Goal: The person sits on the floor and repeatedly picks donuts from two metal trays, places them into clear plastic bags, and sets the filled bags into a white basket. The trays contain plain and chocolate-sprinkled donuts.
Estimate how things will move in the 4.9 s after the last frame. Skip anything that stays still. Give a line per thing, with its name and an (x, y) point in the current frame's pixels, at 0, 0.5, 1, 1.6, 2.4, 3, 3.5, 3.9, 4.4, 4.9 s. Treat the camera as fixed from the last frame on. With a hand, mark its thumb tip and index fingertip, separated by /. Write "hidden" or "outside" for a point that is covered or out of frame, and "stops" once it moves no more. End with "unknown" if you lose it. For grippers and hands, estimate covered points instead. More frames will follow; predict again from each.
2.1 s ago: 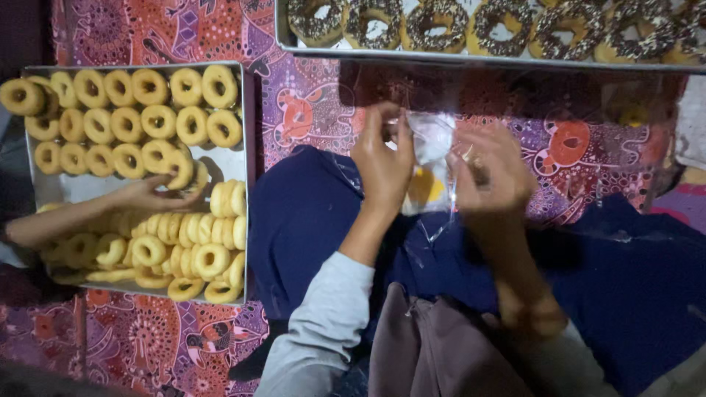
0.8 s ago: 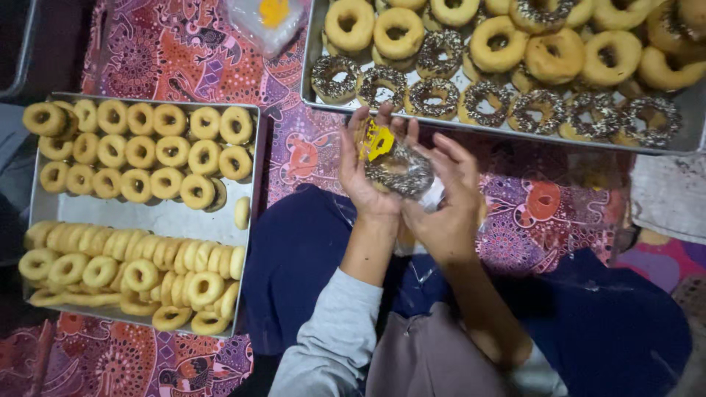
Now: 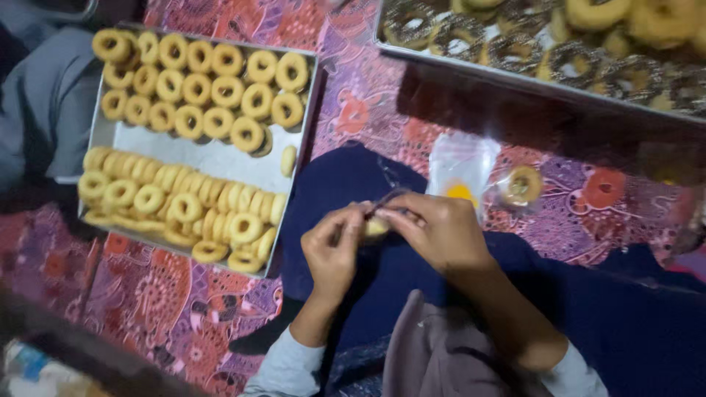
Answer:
chocolate-sprinkled donut: (376, 225) (369, 241) (363, 254) (383, 212) (534, 200) outside hidden hidden hidden hidden
clear bag with yellow logo: (377, 215) (352, 235) (362, 244) (383, 212) (534, 200) outside hidden hidden hidden hidden
clear bag with yellow logo: hidden hidden hidden hidden hidden hidden (468, 172) (506, 162) (507, 98) (443, 54)
left hand: (359, 215)/(367, 211) (350, 227)/(353, 216) (320, 220)/(335, 212) (371, 219)/(370, 223) (539, 199)/(533, 183) (523, 196)/(531, 180) (468, 171)/(470, 164) (500, 145)/(503, 114) (501, 92)/(486, 57) (401, 40)/(434, 27)
right hand: (393, 219)/(390, 207) (358, 212)/(346, 193) (377, 229)/(364, 218) (410, 215)/(415, 215) (573, 192)/(557, 201) outside outside (533, 163)/(538, 144) (515, 138)/(513, 113) (592, 25)/outside

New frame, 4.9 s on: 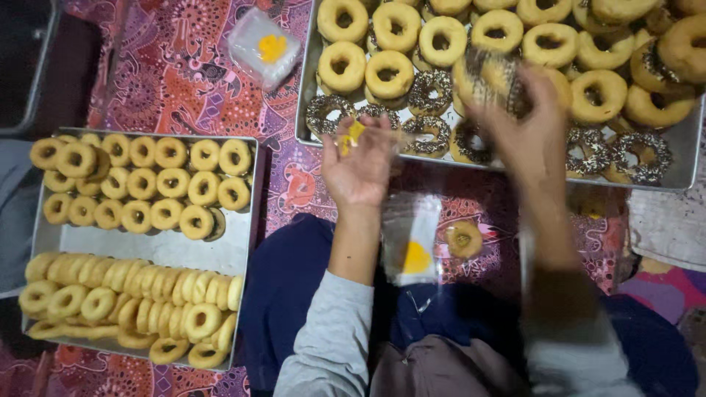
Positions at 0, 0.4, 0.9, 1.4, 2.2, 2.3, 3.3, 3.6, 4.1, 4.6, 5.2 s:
donut in a clear bag: (463, 239) (463, 239) (463, 239) (463, 239) (463, 239) (463, 239) (555, 282) outside hidden hidden hidden
chocolate-sprinkled donut: (491, 83) (379, 162) (289, 348) (294, 327) (300, 298) (326, 300) (596, 294) outside hidden hidden hidden
clear bag with yellow logo: (362, 141) (376, 158) (301, 319) (304, 326) (304, 284) (328, 287) (562, 281) outside hidden hidden hidden
clear bag with yellow logo: hidden hidden hidden hidden hidden hidden hidden hidden (427, 229) (448, 257) (391, 159)
left hand: (320, 132)/(347, 120) (356, 179)/(364, 135) (284, 313)/(292, 303) (293, 315)/(297, 302) (285, 300)/(290, 306) (303, 294)/(304, 302) (554, 310)/(572, 281) (437, 233)/(431, 221) (441, 247)/(446, 245) (442, 224)/(439, 204) (340, 143)/(348, 141)
right hand: (488, 110)/(517, 78) (383, 184)/(404, 138) (316, 318)/(313, 308) (300, 315)/(283, 295) (336, 276)/(340, 279) (351, 275)/(356, 278) (594, 267)/(549, 256) outside (674, 353)/(693, 355) (478, 267)/(473, 245) (473, 115)/(464, 86)

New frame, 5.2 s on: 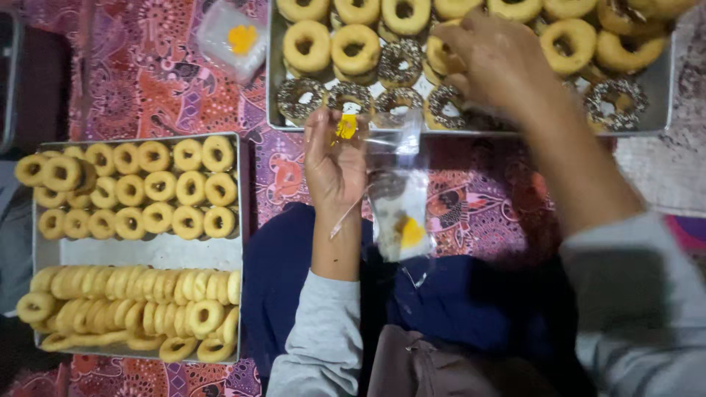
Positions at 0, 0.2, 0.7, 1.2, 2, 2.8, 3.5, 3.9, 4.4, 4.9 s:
chocolate-sprinkled donut: (450, 50) (453, 54) (364, 183) (338, 208) (303, 346) (324, 310) (343, 273) (458, 214) hidden hidden
clear bag with yellow logo: (370, 132) (353, 143) (356, 173) (340, 202) (307, 324) (328, 292) (345, 273) (458, 214) hidden hidden
clear bag with yellow logo: hidden hidden hidden hidden hidden hidden hidden (403, 220) (410, 216) (412, 186)
left hand: (316, 121)/(324, 118) (298, 129)/(323, 122) (285, 161)/(313, 118) (385, 259)/(364, 239) (285, 307)/(287, 299) (275, 302)/(280, 285) (317, 296)/(317, 300) (399, 213)/(394, 199) (402, 197)/(391, 176) (405, 193)/(378, 161)
right hand: (448, 79)/(435, 50) (457, 74)/(435, 26) (369, 215)/(390, 163) (363, 228)/(365, 187) (296, 330)/(291, 321) (334, 298)/(321, 281) (373, 280)/(370, 275) (474, 204)/(472, 194) (420, 196)/(421, 184) (418, 221)/(414, 198)

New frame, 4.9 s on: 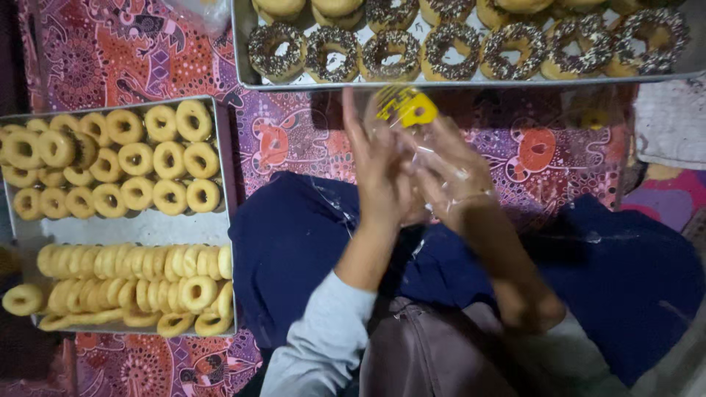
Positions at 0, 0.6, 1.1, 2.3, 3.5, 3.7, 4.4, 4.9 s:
chocolate-sprinkled donut: hidden (506, 31) (364, 176) (285, 300) (300, 310) (295, 309) (311, 290) (311, 273)
clear bag with yellow logo: (408, 124) (368, 120) (358, 158) (300, 280) (308, 285) (309, 290) (318, 276) (321, 265)
left hand: (400, 132)/(369, 97) (317, 111)/(337, 104) (309, 137)/(347, 99) (308, 277)/(287, 255) (285, 264)/(295, 258) (298, 267)/(305, 257) (278, 265)/(293, 257) (293, 277)/(294, 289)
right hand: (416, 165)/(411, 138) (496, 72)/(540, 6) (381, 194)/(391, 142) (319, 246)/(314, 234) (306, 275)/(299, 264) (304, 283)/(282, 267) (328, 254)/(317, 249) (345, 267)/(349, 271)

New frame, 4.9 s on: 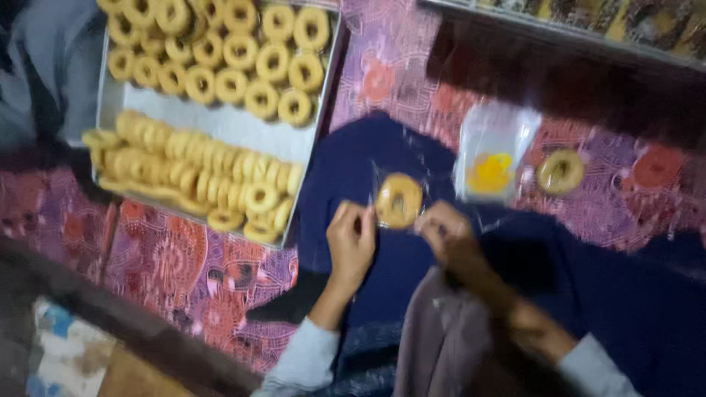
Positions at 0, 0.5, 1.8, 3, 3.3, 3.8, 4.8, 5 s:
chocolate-sprinkled donut: (559, 172) (559, 172) outside hidden hidden hidden hidden hidden
clear bag with yellow logo: (559, 172) (559, 172) outside hidden hidden hidden hidden hidden
chocolate-sprinkled donut: (398, 201) (398, 208) outside hidden hidden hidden hidden hidden
clear bag with yellow logo: (398, 201) (399, 208) outside hidden hidden hidden hidden hidden
clear bag with yellow logo: hidden hidden (592, 145) (674, 205) (608, 143) (501, 93) (444, 59) (448, 77)
left hand: (370, 203)/(366, 215) (372, 212)/(368, 222) (598, 172)/(609, 151) (626, 218)/(659, 195) (555, 114)/(559, 89) (455, 55)/(446, 33) (420, 78)/(444, 51) (479, 151)/(437, 114)
right hand: (420, 212)/(421, 217) (407, 137)/(417, 128) outside (668, 208)/(690, 187) (612, 176)/(650, 135) (499, 106)/(494, 85) (448, 115)/(483, 65) (453, 118)/(482, 69)

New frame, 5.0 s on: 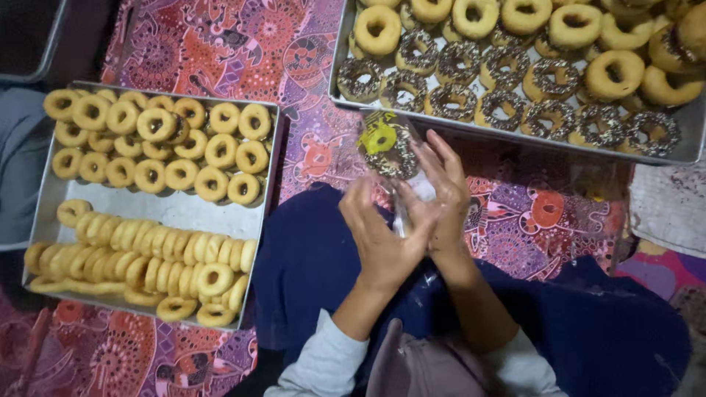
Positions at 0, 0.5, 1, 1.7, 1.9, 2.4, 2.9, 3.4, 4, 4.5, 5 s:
chocolate-sprinkled donut: (389, 152) (338, 249) (346, 253) (355, 258) (338, 239) (480, 211) (480, 221) (479, 230) stops
clear bag with yellow logo: (387, 149) (349, 247) (348, 272) (354, 249) (338, 239) (480, 211) (480, 221) (479, 230) stops
chocolate-sprinkled donut: hidden hidden hidden hidden hidden hidden hidden hidden (420, 104) (370, 159) (341, 214)
clear bag with yellow logo: hidden hidden hidden hidden hidden (439, 203) (441, 199) (392, 152) (319, 152) (368, 156) (342, 214)
left hand: (423, 205)/(383, 177) (338, 266)/(341, 255) (332, 264)/(335, 254) (325, 247)/(331, 247) (314, 252)/(320, 262) (430, 203)/(428, 189) (433, 181)/(426, 151) (389, 160)/(359, 128) (289, 141)/(305, 134) (363, 171)/(377, 142) (376, 271)/(375, 259)
right hand: (398, 178)/(415, 139) (363, 261)/(361, 242) (337, 266)/(324, 246) (370, 237)/(352, 235) (364, 238)/(370, 240) (494, 197)/(493, 191) (454, 181)/(454, 175) (404, 191)/(396, 166) (396, 124)/(435, 75) (373, 190)/(394, 143) (374, 232)/(366, 196)

